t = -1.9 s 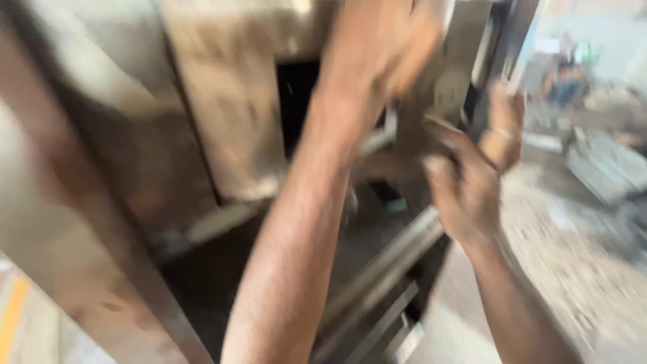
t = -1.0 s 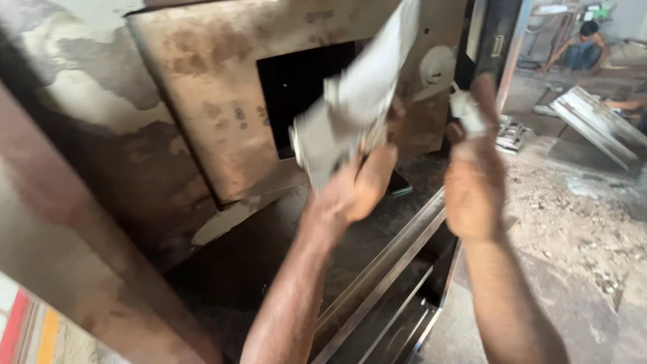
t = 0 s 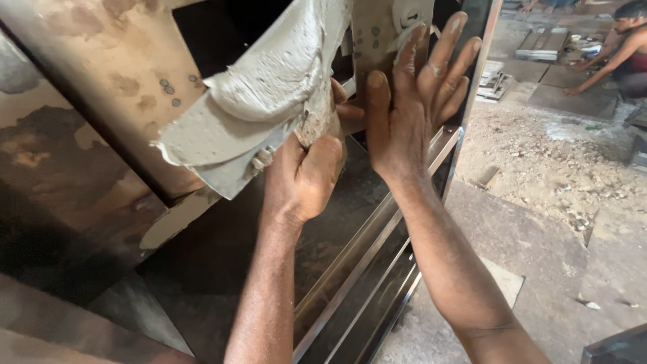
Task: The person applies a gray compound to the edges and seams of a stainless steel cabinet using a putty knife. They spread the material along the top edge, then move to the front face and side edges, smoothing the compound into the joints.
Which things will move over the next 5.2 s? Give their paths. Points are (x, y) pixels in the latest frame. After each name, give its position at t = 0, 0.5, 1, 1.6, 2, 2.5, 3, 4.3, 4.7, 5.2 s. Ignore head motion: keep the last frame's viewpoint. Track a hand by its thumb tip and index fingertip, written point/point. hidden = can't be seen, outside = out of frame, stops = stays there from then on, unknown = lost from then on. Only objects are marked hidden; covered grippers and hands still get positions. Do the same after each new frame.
left hand: (327, 145)/(345, 101) (328, 144)/(342, 85) (330, 144)/(344, 98) (332, 132)/(342, 90) (331, 136)/(343, 98) (327, 137)/(339, 96) (329, 138)/(337, 90) (328, 142)/(341, 105) (327, 141)/(339, 98) (323, 141)/(337, 95)
right hand: (378, 83)/(415, 36) (402, 108)/(458, 39) (413, 118)/(448, 47) (378, 116)/(410, 39) (393, 114)/(427, 41) (397, 113)/(437, 43) (416, 92)/(463, 23) outside (505, 4)/outside outside

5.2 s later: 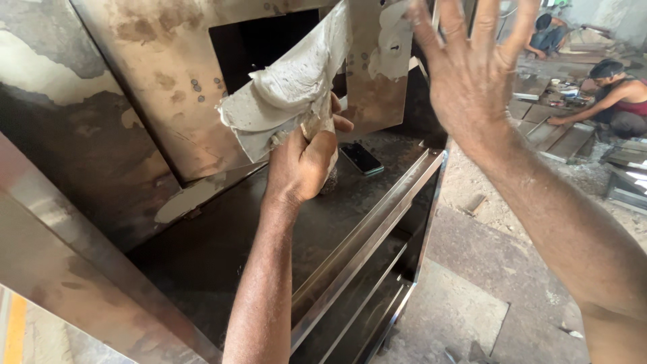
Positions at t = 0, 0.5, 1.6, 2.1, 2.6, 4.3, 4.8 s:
wide putty knife loaded with gray compound: (298, 93) (292, 96) (273, 91) (271, 91) (282, 102) (371, 220) (430, 251)
left hand: (325, 139)/(337, 104) (323, 141)/(333, 104) (306, 141)/(320, 100) (303, 140)/(317, 96) (305, 139)/(316, 95) (392, 277)/(395, 243) unknown
right hand: (480, 38)/(427, 10) (482, 59)/(443, 22) (419, 65)/(419, 4) (411, 56)/(392, 21) unknown

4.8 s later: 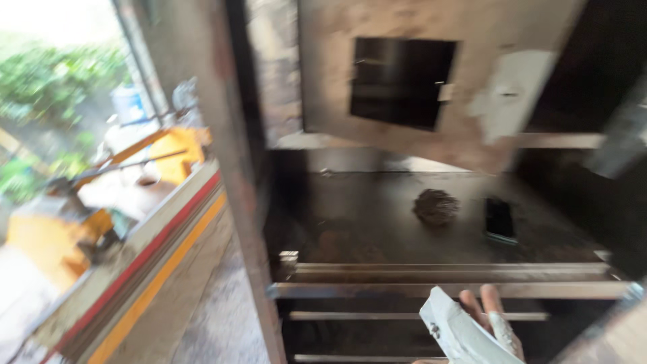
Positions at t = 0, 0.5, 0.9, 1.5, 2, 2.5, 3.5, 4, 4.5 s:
wide putty knife loaded with gray compound: (477, 340) outside outside hidden hidden hidden hidden hidden hidden
right hand: (492, 307)/(462, 305) outside outside unknown

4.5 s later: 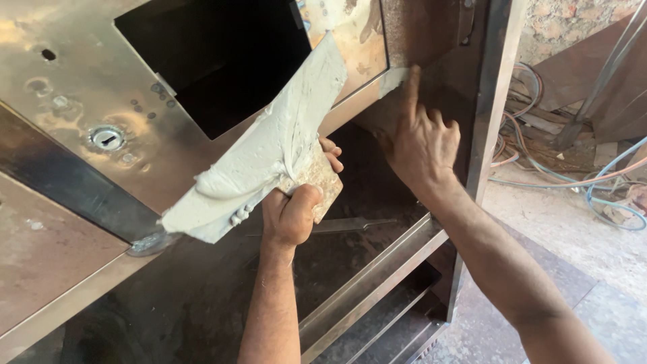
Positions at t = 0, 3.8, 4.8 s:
wide putty knife loaded with gray compound: (278, 157) (272, 89) (163, 196)
left hand: (307, 193)/(329, 154) (304, 151)/(326, 109) (180, 250)/(217, 189)

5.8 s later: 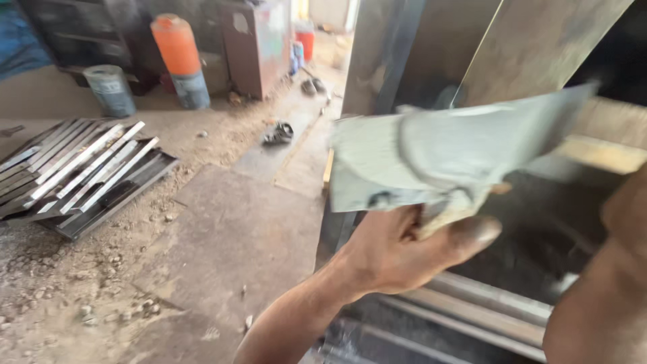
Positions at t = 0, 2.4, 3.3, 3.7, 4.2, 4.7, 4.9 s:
wide putty knife loaded with gray compound: (450, 167) (435, 199) (418, 76) (404, 67) (407, 62) stops
left hand: (470, 237)/(482, 208) (451, 285)/(498, 246) (404, 140)/(454, 120) (398, 129)/(448, 103) (401, 124)/(454, 96) stops
right hand: (625, 128)/outside outside outside outside outside outside outside

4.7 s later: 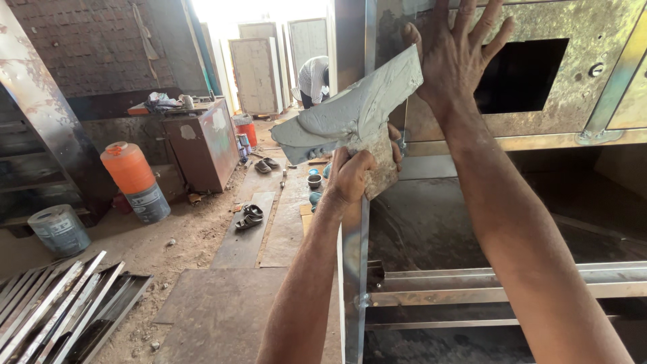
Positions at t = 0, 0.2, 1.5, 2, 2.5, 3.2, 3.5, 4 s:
wide putty knife loaded with gray compound: (357, 121) (356, 120) (436, 299) (473, 308) (407, 320) (399, 321) (394, 323) (396, 327)
left hand: (370, 161)/(395, 134) (370, 160)/(395, 133) (449, 337)/(474, 324) (477, 345)/(494, 329) (416, 353)/(428, 341) outside outside outside
right hand: (405, 34)/outside (388, 38)/outside outside (522, 349)/(528, 286) (548, 291)/(506, 252) (381, 189)/(426, 161) (384, 206)/(402, 167) (388, 188)/(430, 162)

